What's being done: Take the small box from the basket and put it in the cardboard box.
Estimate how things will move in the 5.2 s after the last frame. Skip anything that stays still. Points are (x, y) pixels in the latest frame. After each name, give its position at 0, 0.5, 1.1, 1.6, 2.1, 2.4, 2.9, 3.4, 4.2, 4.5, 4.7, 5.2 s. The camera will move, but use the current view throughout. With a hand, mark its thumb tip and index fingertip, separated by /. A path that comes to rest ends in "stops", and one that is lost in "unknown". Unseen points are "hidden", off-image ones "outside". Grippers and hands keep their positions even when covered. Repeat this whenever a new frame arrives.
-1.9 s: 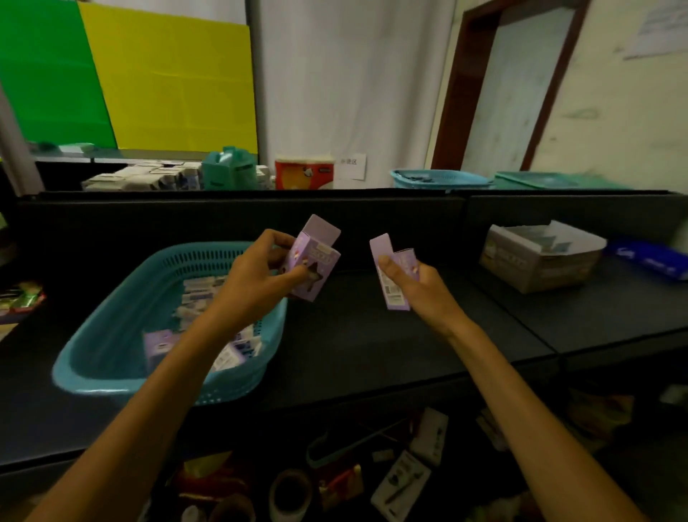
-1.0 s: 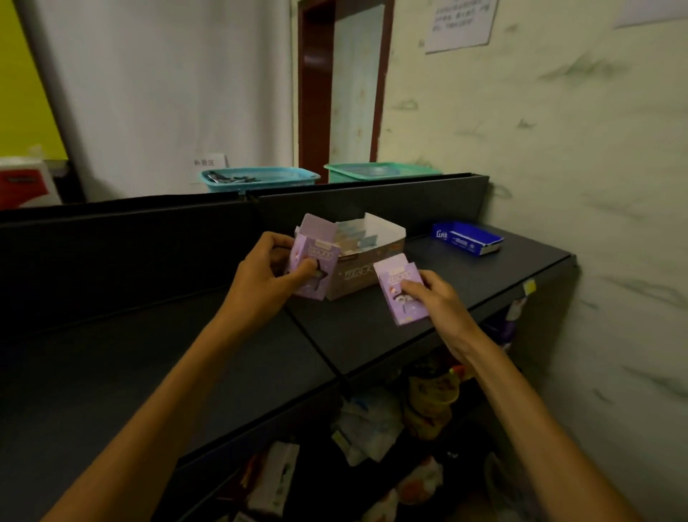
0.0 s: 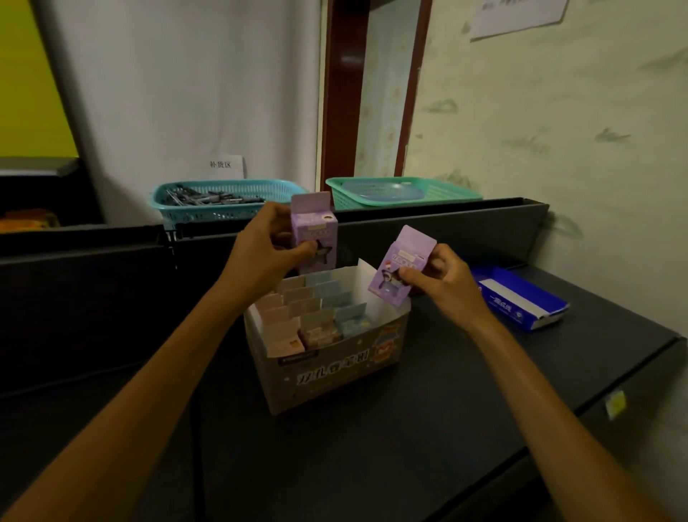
small purple box: (314, 234) (349, 237) (353, 254) (353, 269) (352, 282) (351, 285) (353, 272) stops
small purple box: (401, 267) (387, 262) (390, 263) (390, 263) (391, 264) (390, 263) (370, 266) (364, 281) (368, 293) (375, 302) stops
left hand: (316, 243)/(302, 215) (349, 246)/(336, 207) (356, 267)/(351, 238) (361, 281)/(359, 251) (360, 276)/(358, 259) (359, 280)/(355, 264) (332, 275)/(330, 236) (328, 278)/(325, 238) (322, 280)/(317, 239) (302, 286)/(286, 247) (270, 306)/(245, 264) (14, 472)/outside
right hand: (402, 271)/(411, 247) (393, 266)/(386, 244) (396, 267)/(386, 246) (396, 267)/(386, 246) (396, 268)/(386, 247) (397, 269)/(387, 247) (368, 273)/(366, 246) (365, 290)/(354, 263) (353, 283)/(344, 258) (342, 284)/(331, 254) (321, 300)/(308, 267) (138, 401)/(107, 339)

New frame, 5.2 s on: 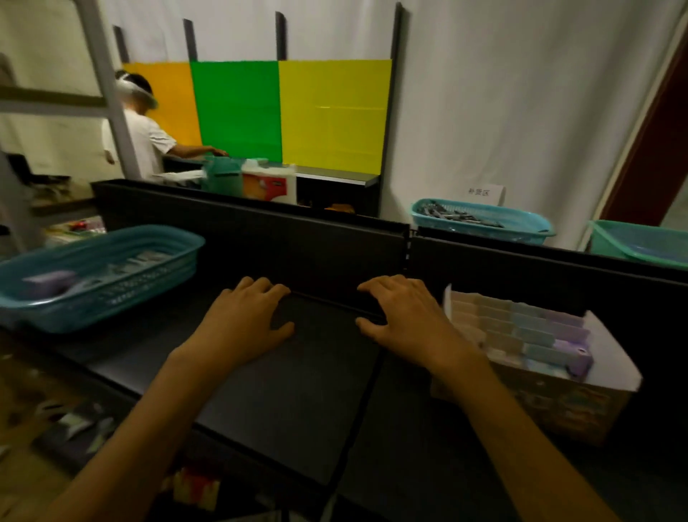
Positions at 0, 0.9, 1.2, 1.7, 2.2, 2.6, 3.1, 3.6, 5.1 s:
small purple box: (49, 284) (49, 284) (49, 284) (49, 282) (38, 248) (27, 234) (46, 231) (126, 259) (501, 295)
small purple box: hidden (55, 292) (55, 292) (51, 294) (47, 281) (69, 252) (88, 261) (177, 306) (611, 385)
left hand: (300, 317)/(295, 274) outside (26, 272)/(28, 245) (60, 280)/(74, 268) (47, 249)/(49, 232) (35, 237)/(39, 218) (60, 237)/(62, 213) (141, 263)/(146, 232) (503, 299)/(511, 253)
right hand: (353, 316)/(353, 276) (57, 295)/(72, 264) (64, 277)/(83, 260) (59, 290)/(78, 279) (67, 266)/(74, 268) (91, 239)/(97, 242) (95, 249)/(122, 248) (187, 302)/(213, 282) (603, 383)/(615, 379)

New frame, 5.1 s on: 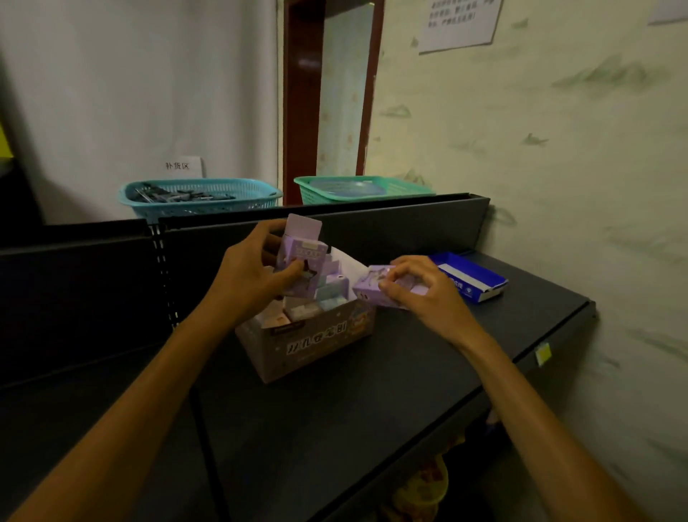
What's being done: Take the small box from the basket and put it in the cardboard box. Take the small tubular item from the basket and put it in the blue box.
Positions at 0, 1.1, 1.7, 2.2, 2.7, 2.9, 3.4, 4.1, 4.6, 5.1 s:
small purple box: (302, 258) (328, 213) (336, 221) (365, 230) (379, 254) (380, 258) (373, 274) (379, 275) (379, 275) hidden
small purple box: (387, 287) (366, 252) (357, 279) (368, 269) (368, 269) (368, 269) (368, 269) (368, 269) (368, 269) hidden
left hand: (302, 261)/(290, 219) (317, 212)/(298, 196) (320, 225)/(301, 208) (345, 240)/(328, 219) (354, 265)/(347, 231) (353, 271)/(348, 236) (360, 287)/(358, 257) (341, 271)/(327, 243) (235, 317)/(203, 269) outside
right hand: (383, 289)/(386, 283) (348, 259)/(328, 232) (342, 290)/(321, 265) (355, 266)/(339, 250) (361, 269)/(345, 252) (362, 268)/(344, 251) (360, 270)/(345, 250) (352, 261)/(338, 242) (287, 296)/(265, 265) outside

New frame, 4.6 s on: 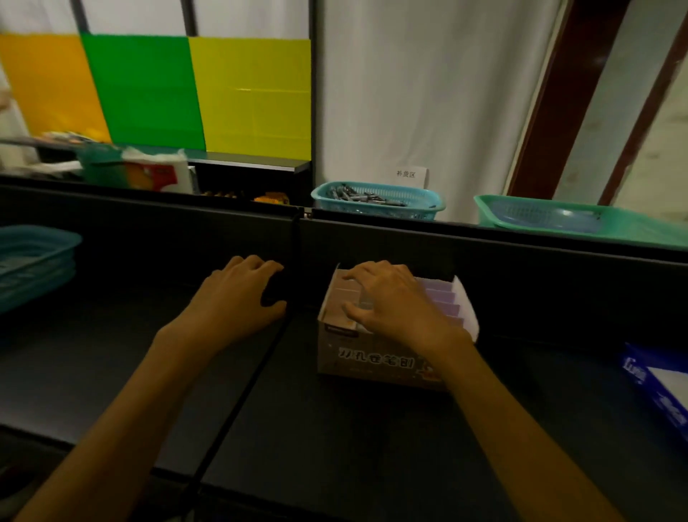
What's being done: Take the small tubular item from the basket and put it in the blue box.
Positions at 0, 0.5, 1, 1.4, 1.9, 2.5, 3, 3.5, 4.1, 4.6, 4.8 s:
bunch of small white tubes: hidden hidden hidden outside outside (19, 269) (29, 276) (22, 275) (16, 263) outside outside
bunch of small white tubes: hidden hidden hidden (29, 269) (29, 269) (29, 269) (35, 273) (42, 273) (33, 264) (1, 240) outside
left hand: (288, 299)/(286, 253) outside outside outside outside (1, 279)/(44, 257) (6, 291)/(46, 273) outside/(42, 267) outside/(43, 246) outside/(18, 235) outside
right hand: (339, 301)/(338, 266) (58, 339)/(77, 294) outside outside outside/(6, 238) (10, 283)/(45, 263) (17, 291)/(53, 273) (35, 291)/(61, 271) (35, 278)/(52, 255) (7, 260)/(22, 237) outside

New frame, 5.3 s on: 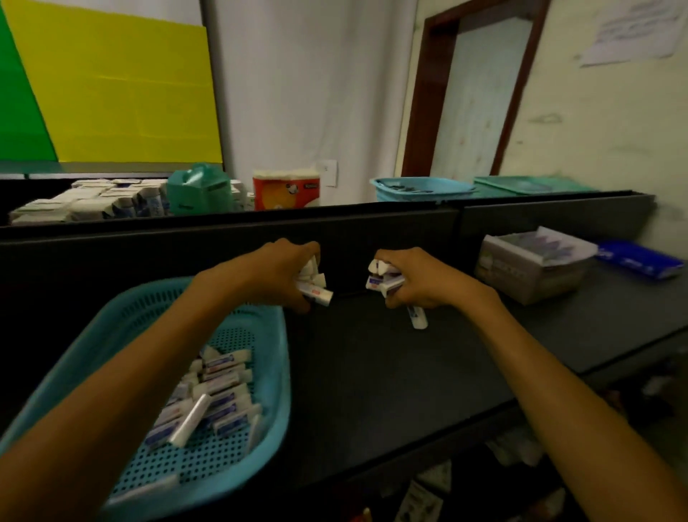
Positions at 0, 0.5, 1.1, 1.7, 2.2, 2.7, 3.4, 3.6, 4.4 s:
bunch of small white tubes: (314, 284) (525, 318) (642, 313) (628, 277) (615, 269) (634, 263) (674, 265) outside hidden
bunch of small white tubes: (386, 280) (595, 324) outside (664, 273) (624, 267) (633, 266) (637, 268) (637, 268) hidden
left hand: (306, 311)/(316, 271) (514, 337)/(520, 298) (636, 329)/(639, 305) (627, 288)/(624, 269) (615, 280)/(601, 260) (626, 277)/(608, 249) (632, 265)/(608, 233) (615, 283)/(590, 247) (488, 421)/(439, 367)
right hand: (385, 305)/(375, 277) (598, 351)/(587, 324) outside (668, 285)/(651, 266) (631, 276)/(612, 260) (639, 274)/(616, 252) (641, 262)/(620, 240) (634, 272)/(611, 249) (499, 351)/(464, 318)

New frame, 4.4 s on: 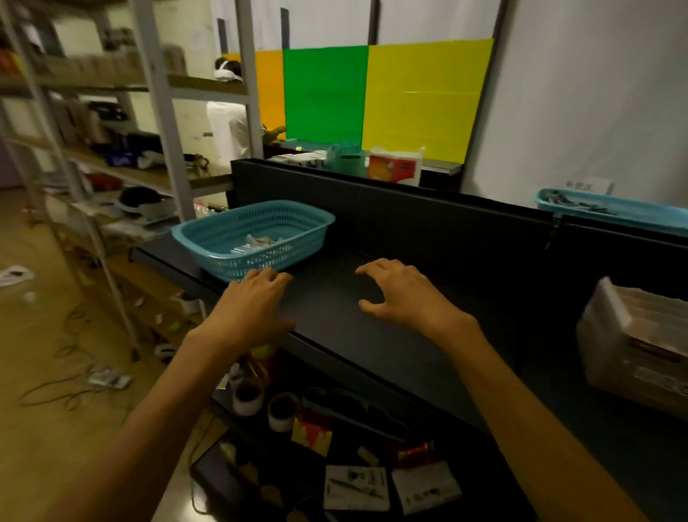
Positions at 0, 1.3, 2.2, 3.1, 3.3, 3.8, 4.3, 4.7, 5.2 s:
bunch of small white tubes: hidden (250, 242) (262, 248) (266, 246) (265, 244) (259, 217) (290, 216) (376, 267) (580, 406)
bunch of small white tubes: hidden (268, 246) (276, 251) (278, 250) (276, 247) (277, 216) (320, 229) (420, 299) outside
left hand: (299, 319)/(295, 267) (240, 254)/(271, 236) (248, 257)/(282, 240) (252, 256)/(273, 247) (252, 253)/(271, 243) (251, 231)/(267, 214) (280, 233)/(300, 209) (360, 285)/(392, 254) (546, 427)/(598, 393)
right hand: (357, 299)/(354, 263) (255, 255)/(270, 242) (261, 262)/(279, 241) (268, 259)/(277, 249) (266, 257)/(276, 245) (267, 231)/(273, 217) (307, 248)/(315, 228) (400, 328)/(410, 299) outside/(662, 497)

